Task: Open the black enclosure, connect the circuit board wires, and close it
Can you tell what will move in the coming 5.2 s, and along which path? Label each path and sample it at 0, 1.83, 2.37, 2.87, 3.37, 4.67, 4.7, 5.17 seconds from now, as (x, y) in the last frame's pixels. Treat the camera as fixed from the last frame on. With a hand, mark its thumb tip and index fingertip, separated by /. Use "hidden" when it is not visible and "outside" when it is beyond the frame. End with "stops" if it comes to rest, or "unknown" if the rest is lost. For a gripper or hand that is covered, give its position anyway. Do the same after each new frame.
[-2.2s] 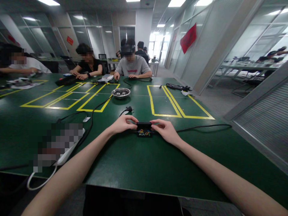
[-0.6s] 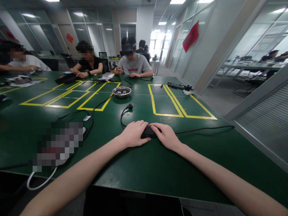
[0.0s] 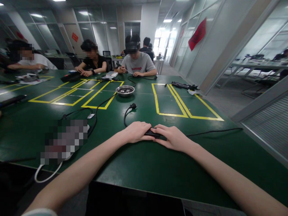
black enclosure lid: (152, 131) (213, 114) (213, 113) (201, 113) (190, 114) (151, 122) (151, 122) (151, 124)
black enclosure base: (152, 136) (210, 116) (208, 118) (200, 118) (192, 118) (156, 146) stops
circuit board with black power cord: hidden (205, 112) (204, 114) (201, 114) (198, 114) (150, 136) stops
left hand: (155, 139)/(149, 132) (151, 137)/(153, 132) (151, 137)/(153, 132) (151, 137)/(153, 132) (151, 137)/(153, 132) (150, 143)/(150, 133) (150, 142)/(150, 134) (147, 138)/(152, 127)
right hand: (155, 140)/(150, 133) (208, 112)/(209, 113) (208, 115)/(210, 117) unknown

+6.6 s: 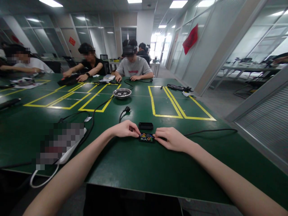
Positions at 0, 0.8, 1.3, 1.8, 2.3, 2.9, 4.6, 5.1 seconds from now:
black enclosure lid: (146, 126) (146, 126) (146, 133) (147, 133) (149, 134) (149, 133) (199, 113) (186, 118)
black enclosure base: (147, 140) (147, 140) (146, 138) (148, 138) (150, 138) (151, 138) (195, 119) (191, 117)
circuit board with black power cord: (147, 137) (146, 134) hidden hidden hidden hidden (193, 115) (193, 115)
left hand: (139, 137)/(139, 138) (141, 127)/(141, 123) (141, 135)/(140, 134) (150, 140)/(142, 135) (151, 140)/(141, 138) (150, 135)/(143, 132) (146, 136)/(148, 135) (146, 136)/(147, 135)
right hand: (156, 138)/(156, 141) (152, 128)/(152, 125) (152, 137)/(153, 136) (148, 138)/(149, 135) (152, 141)/(148, 139) (151, 141)/(144, 130) (203, 112)/(203, 113) unknown

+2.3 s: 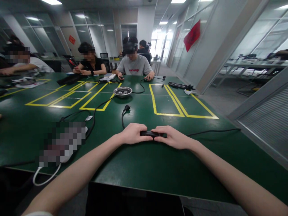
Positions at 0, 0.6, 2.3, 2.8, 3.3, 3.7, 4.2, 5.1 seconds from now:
black enclosure lid: (150, 133) (150, 132) (201, 111) (188, 117) (169, 126) (146, 136) (149, 125) (146, 124)
black enclosure base: (151, 137) (152, 137) (197, 117) (193, 116) (189, 114) (154, 143) (147, 137) (147, 137)
circuit board with black power cord: hidden hidden (195, 113) (195, 113) (194, 113) (152, 141) (156, 132) (146, 130)
left hand: (152, 139)/(142, 137) (151, 134)/(145, 131) (147, 135)/(149, 133) (147, 135)/(149, 133) (147, 135)/(149, 133) (153, 147)/(152, 136) (149, 142)/(152, 129) (143, 135)/(149, 128)
right hand: (153, 139)/(150, 137) (152, 140)/(145, 128) (205, 110)/(205, 111) unknown

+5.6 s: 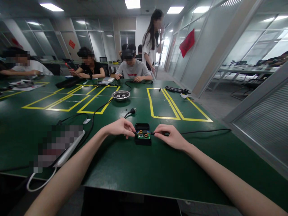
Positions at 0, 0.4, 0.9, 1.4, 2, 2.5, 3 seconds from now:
black enclosure lid: (143, 127) (143, 127) (143, 127) (143, 127) (144, 128) (143, 133) (146, 135)
left hand: (135, 138)/(135, 135) (139, 138)/(137, 138) (139, 136)/(134, 137) (138, 130)/(136, 131) (138, 129)/(138, 125) (142, 132)/(137, 131) (144, 136)/(142, 135)
right hand: (153, 134)/(153, 137) (153, 136)/(151, 137) (153, 137)/(151, 139) (151, 132)/(151, 135) (150, 128)/(148, 125) (149, 134)/(149, 135) (147, 138)/(147, 135)

